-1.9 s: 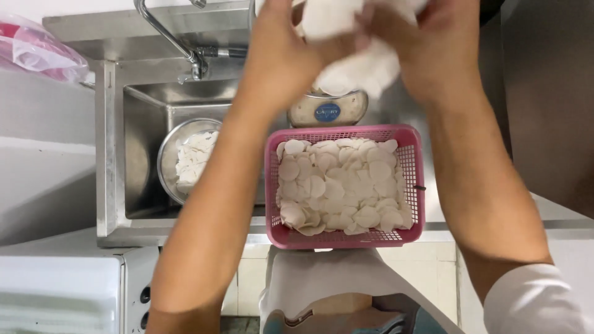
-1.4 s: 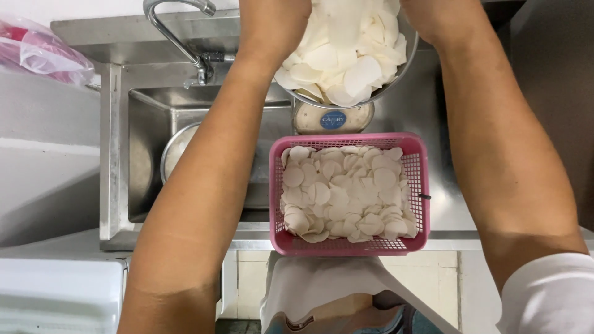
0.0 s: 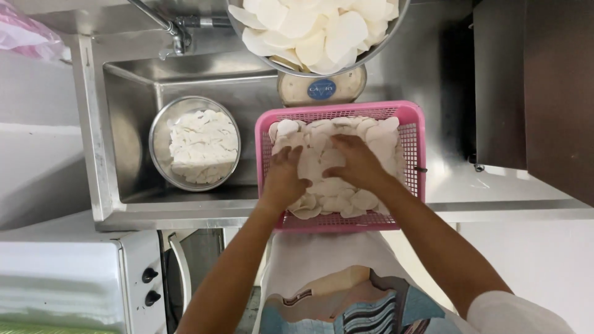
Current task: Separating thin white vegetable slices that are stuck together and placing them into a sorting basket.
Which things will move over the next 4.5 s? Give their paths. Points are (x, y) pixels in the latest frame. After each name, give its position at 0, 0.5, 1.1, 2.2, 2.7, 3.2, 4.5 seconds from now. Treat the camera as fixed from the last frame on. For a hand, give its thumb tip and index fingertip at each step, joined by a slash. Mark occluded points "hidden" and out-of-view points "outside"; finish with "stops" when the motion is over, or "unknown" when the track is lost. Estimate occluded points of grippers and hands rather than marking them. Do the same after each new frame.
large handful of white slices: hidden hidden (313, 193) (337, 3) outside outside hidden
left hand: (309, 183)/(300, 147) (304, 192)/(287, 155) (290, 206)/(294, 197) outside/(262, 5) outside outside (301, 146)/(280, 129)
right hand: (325, 173)/(328, 138) (306, 186)/(304, 143) (332, 197)/(326, 180) outside unknown

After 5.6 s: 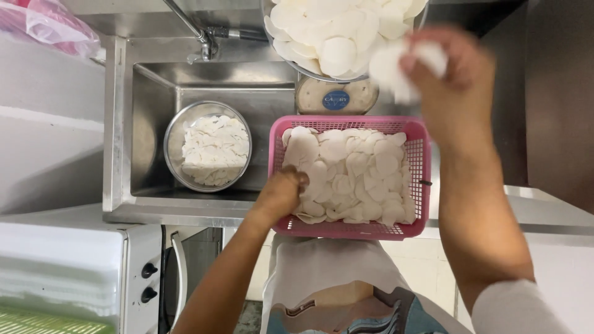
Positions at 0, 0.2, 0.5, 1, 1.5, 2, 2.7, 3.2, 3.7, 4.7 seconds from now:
small stack of white slices: (302, 181) (310, 147) outside hidden hidden hidden hidden hidden hidden hidden
round white slice: hidden hidden hidden hidden hidden hidden (362, 191) (408, 117) hidden hidden
left hand: (300, 186)/(305, 186) (301, 140)/(304, 143) outside outside (281, 202)/(278, 188) (265, 252)/(259, 237) (206, 297)/(206, 280) (207, 293)/(211, 277) (234, 274)/(236, 262) (238, 273)/(238, 261)
right hand: (397, 65)/(402, 47) outside (396, 116)/(396, 108) (426, 204)/(425, 195) (401, 207)/(402, 193) (367, 206)/(389, 173) (353, 193)/(358, 183) (411, 120)/(428, 110) (355, 189)/(353, 167) (352, 208)/(345, 180)

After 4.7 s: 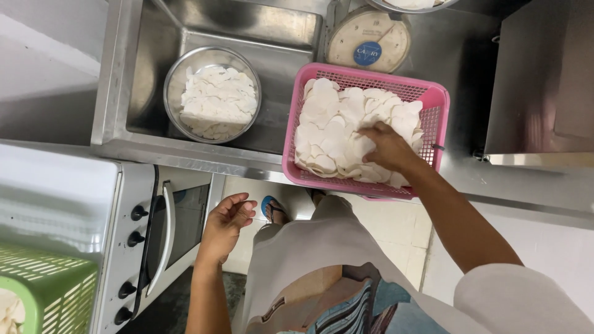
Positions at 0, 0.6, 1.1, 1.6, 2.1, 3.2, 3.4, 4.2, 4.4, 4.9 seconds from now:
pink plastic basket: (365, 132) (365, 132) (365, 132) (365, 132) (365, 132) (355, 129) (345, 147) (301, 166) (239, 158) (84, 162)
handful of white slices: (369, 139) (472, 12) hidden hidden hidden hidden hidden hidden hidden hidden
left hand: (251, 205)/(248, 197) (255, 195)/(253, 187) (241, 214)/(240, 206) (256, 221)/(250, 210) (262, 222)/(259, 202) (212, 270)/(212, 257) (261, 234)/(256, 220) (254, 214)/(256, 219) (185, 222)/(187, 226) outside
right hand: (364, 161)/(359, 134) (473, 15)/outside unknown

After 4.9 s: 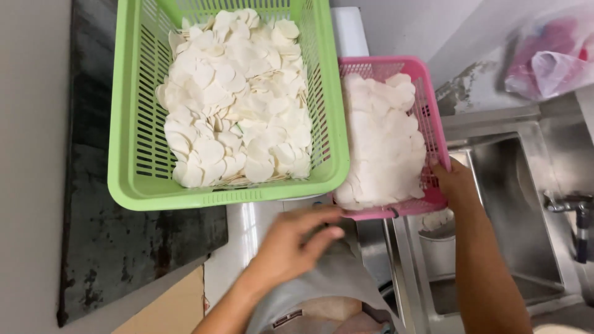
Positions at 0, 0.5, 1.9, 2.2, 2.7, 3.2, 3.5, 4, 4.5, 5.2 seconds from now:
pink plastic basket: (382, 137) (375, 96) (385, 91) stops
large green plastic basket: (230, 93) (224, 100) (248, 85) (244, 86) stops
handful of white slices: hidden hidden hidden hidden (254, 65) (242, 83) (243, 81) (239, 76) (247, 66) hidden
left hand: (338, 234)/(340, 211) (263, 189)/(241, 170) (190, 169)/(197, 152) (186, 168)/(194, 153) (179, 99)/(182, 90) (220, 56)/(219, 54) (216, 59)/(220, 55) (206, 46)/(215, 53) (211, 61)/(221, 65) (211, 66)/(191, 39)
right hand: (431, 162)/(430, 169) (420, 120)/(419, 124) (258, 107)/(257, 80) (261, 99)/(255, 77) (253, 63)/(260, 40) (257, 41)/(237, 58) (260, 42)/(244, 59) (252, 44)/(238, 54) (247, 57)/(237, 65) (224, 56)/(253, 27)

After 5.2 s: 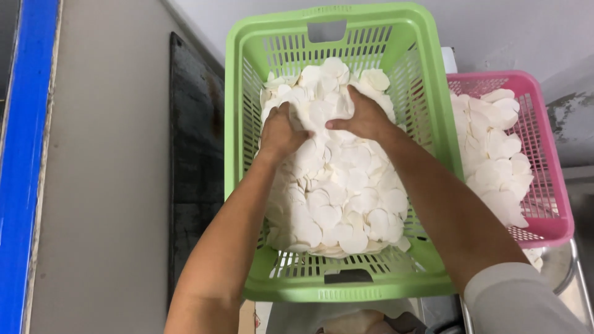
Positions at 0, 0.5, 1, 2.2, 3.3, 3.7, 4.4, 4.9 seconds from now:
clump of white slices: hidden hidden hidden (316, 122) (346, 154) (363, 148) hidden hidden
left hand: (309, 133)/(286, 103) (312, 124)/(289, 86) (308, 117)/(288, 89) (310, 143)/(310, 111) (333, 157)/(327, 123) (306, 165)/(310, 155) (299, 181)/(297, 172) (306, 160)/(308, 162)
right hand: (325, 125)/(350, 87) (333, 81)/(353, 71) (318, 87)/(335, 71) (335, 138)/(318, 116) (352, 132)/(343, 137) (357, 146)/(358, 148) (318, 169)/(319, 148) (346, 147)/(344, 139)

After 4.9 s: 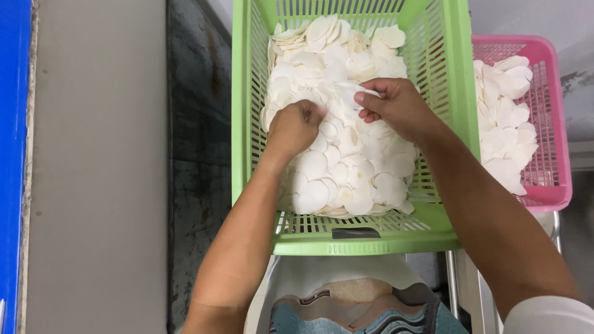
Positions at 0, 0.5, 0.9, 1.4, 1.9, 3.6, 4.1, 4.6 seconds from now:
few round white slices: hidden (330, 122) (297, 100) (310, 137) (342, 125) (314, 114) hidden hidden
white slice scraps: hidden hidden hidden (332, 100) (591, 113) hidden hidden hidden
handful of white slices: hidden hidden hidden hidden hidden hidden (332, 72) (372, 76)
left hand: (315, 113)/(315, 117) (326, 114)/(329, 108) (289, 87)/(295, 102) (308, 140)/(307, 136) (346, 133)/(342, 123) (312, 112)/(310, 116) (345, 81)/(314, 79) (379, 89)/(355, 73)
right hand: (359, 99)/(356, 92) (350, 101)/(342, 106) (354, 94)/(354, 99) (343, 96)/(341, 99) outside unknown

